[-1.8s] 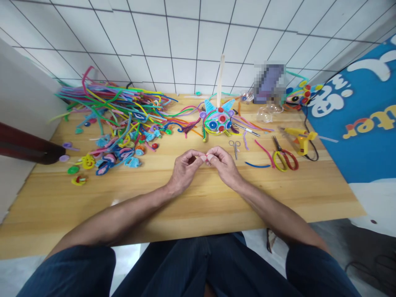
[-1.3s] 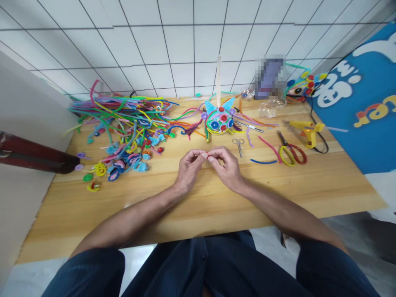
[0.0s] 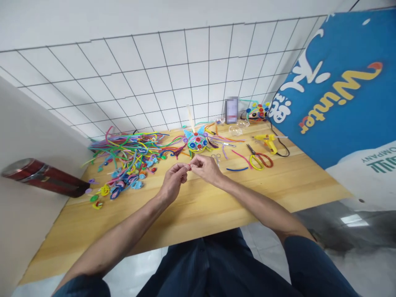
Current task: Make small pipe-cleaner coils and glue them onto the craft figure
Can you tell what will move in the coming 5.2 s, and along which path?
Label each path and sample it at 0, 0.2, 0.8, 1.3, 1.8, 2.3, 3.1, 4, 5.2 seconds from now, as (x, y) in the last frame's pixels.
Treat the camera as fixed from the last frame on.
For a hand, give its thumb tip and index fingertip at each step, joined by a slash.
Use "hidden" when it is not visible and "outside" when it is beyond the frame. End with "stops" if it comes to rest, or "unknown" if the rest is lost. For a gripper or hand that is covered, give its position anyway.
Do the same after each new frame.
small pink pipe-cleaner coil: (189, 166) (192, 163) (194, 163) (194, 166) (196, 166) stops
yellow hot glue gun: (268, 139) (268, 139) (268, 139) (265, 138) (227, 146) (220, 155) stops
left hand: (191, 166)/(188, 168) (192, 163)/(191, 165) (194, 162)/(194, 165) (196, 165)/(195, 167) (196, 165)/(195, 168) stops
right hand: (190, 166)/(190, 167) (194, 163)/(192, 164) (265, 155)/(268, 155) (265, 141)/(269, 142) (221, 155)/(231, 151) (217, 160)/(223, 158) stops

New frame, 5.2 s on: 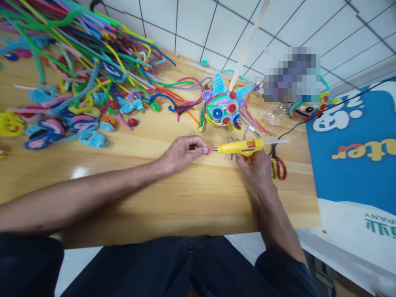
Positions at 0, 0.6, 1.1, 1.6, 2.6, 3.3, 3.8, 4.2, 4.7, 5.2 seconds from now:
yellow hot glue gun: (244, 148) (245, 147) (243, 147) (274, 137) hidden (301, 152) stops
left hand: (208, 150)/(206, 154) (209, 149)/(206, 152) (209, 146)/(206, 149) (208, 152)/(206, 156) (210, 150)/(203, 150) (209, 146)/(202, 146) (212, 154)/(206, 156) stops
right hand: (237, 154)/(241, 154) (237, 153)/(241, 152) (236, 153)/(239, 151) (261, 143)/(266, 142) unknown

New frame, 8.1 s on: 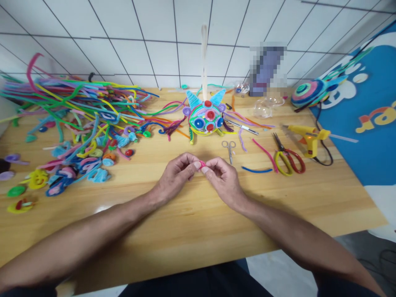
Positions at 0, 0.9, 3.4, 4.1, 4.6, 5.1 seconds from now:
small pink pipe-cleaner coil: (202, 164) (203, 168) (202, 168) (196, 156) (207, 173) (209, 176)
yellow hot glue gun: (309, 136) (309, 136) hidden (241, 139) (246, 149) (242, 152)
left hand: (202, 163)/(199, 168) (204, 166)/(200, 171) (200, 169)/(201, 170) (194, 156)/(196, 160) (196, 181)/(208, 175) (196, 183)/(207, 178)

